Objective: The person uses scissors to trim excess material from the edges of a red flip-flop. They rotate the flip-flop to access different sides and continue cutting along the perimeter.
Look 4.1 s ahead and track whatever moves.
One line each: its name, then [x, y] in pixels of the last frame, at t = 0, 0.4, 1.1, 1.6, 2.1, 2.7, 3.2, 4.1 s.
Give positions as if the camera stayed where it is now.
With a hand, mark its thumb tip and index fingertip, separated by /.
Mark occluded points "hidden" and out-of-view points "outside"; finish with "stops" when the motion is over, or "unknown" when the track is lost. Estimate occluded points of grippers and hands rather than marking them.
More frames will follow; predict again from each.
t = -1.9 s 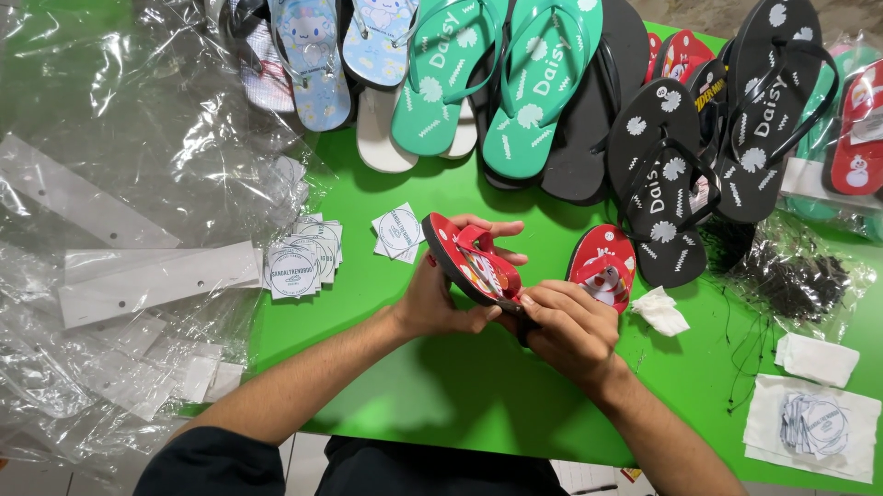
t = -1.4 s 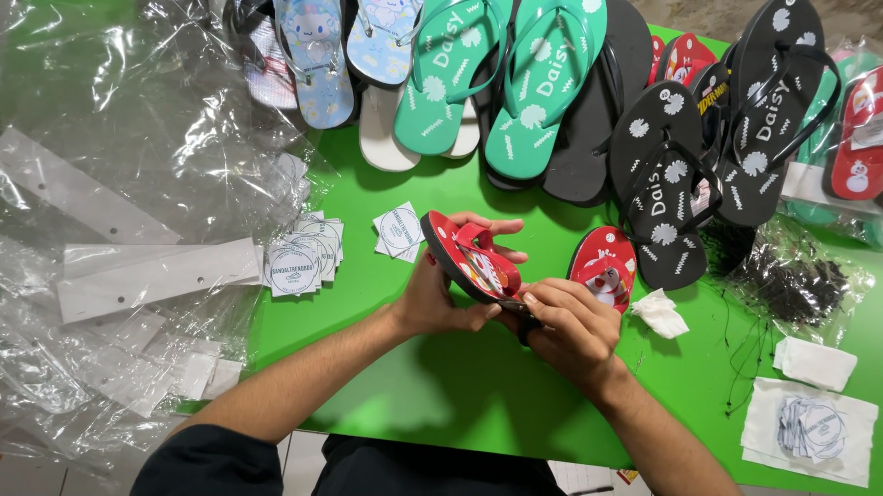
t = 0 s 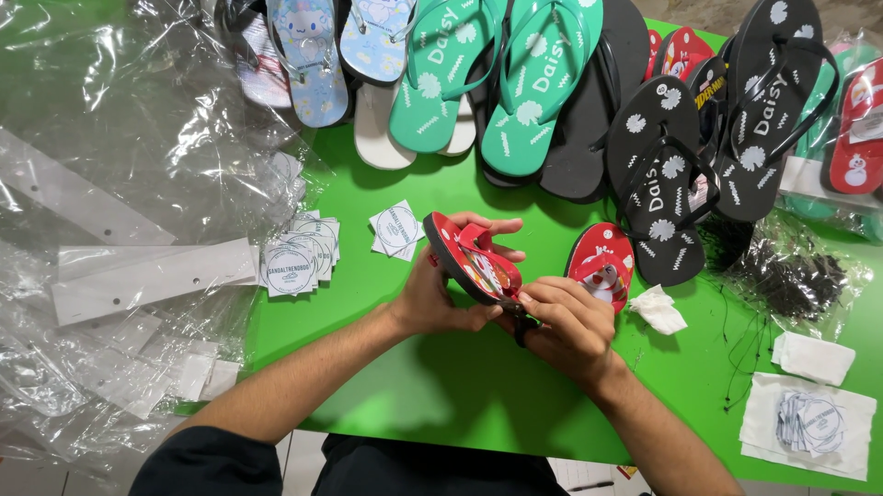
left hand: [504, 313]/[491, 227] [505, 317]/[492, 230] [502, 315]/[491, 229] [501, 314]/[491, 229] [501, 314]/[491, 228] [493, 312]/[481, 222] [489, 312]/[473, 220] [485, 312]/[471, 219]

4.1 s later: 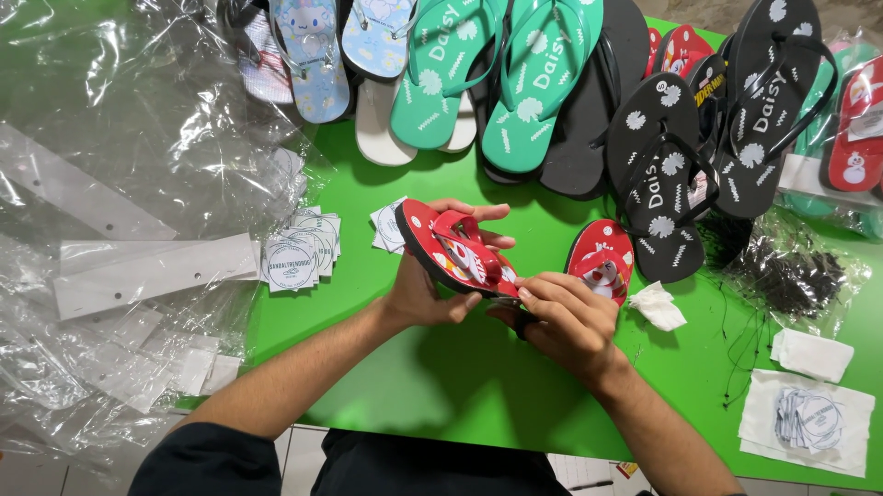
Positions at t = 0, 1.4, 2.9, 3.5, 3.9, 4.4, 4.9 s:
red printed flip-flop: [461, 254] [453, 236] stops
small black-handled scissors: [519, 309] [539, 290] stops
left hand: [484, 307]/[471, 214] [487, 287]/[477, 204] [488, 279]/[463, 201] [492, 280]/[462, 197] stops
right hand: [509, 298]/[521, 298] [545, 281]/[543, 287] [543, 283]/[535, 283] [537, 282]/[537, 285] [530, 285]/[535, 284] [546, 286]/[536, 285] [542, 283]/[538, 286]

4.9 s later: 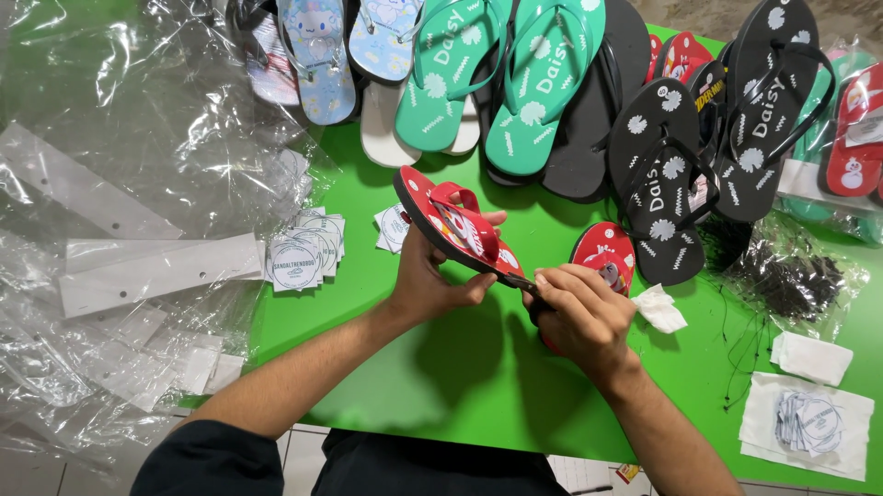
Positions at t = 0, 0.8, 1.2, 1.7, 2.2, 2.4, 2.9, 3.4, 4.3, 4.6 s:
red printed flip-flop: [457, 229] [459, 241] [460, 244] [472, 252] [505, 284] [505, 286] [504, 283] [514, 272] [495, 263] [491, 263]
small black-handled scissors: [533, 289] [551, 299] [564, 301] [571, 297] [564, 300] [570, 295] [564, 305] [551, 305] [542, 293] [537, 289]
left hand: [494, 277]/[463, 200] [486, 299]/[502, 218] [500, 297]/[517, 237] [486, 292]/[497, 277] [517, 316]/[522, 297] [516, 316]/[522, 301] [515, 311]/[524, 291] [515, 323]/[518, 255] [486, 267]/[494, 251] [487, 261]/[492, 257]
right hand: [540, 281]/[537, 285] [520, 292]/[549, 288] [526, 302]/[563, 288] [535, 305]/[569, 285] [525, 318]/[565, 288] [532, 305]/[572, 279] [523, 318]/[564, 293] [519, 317]/[557, 292] [555, 282]/[549, 289] [553, 276]/[548, 286]

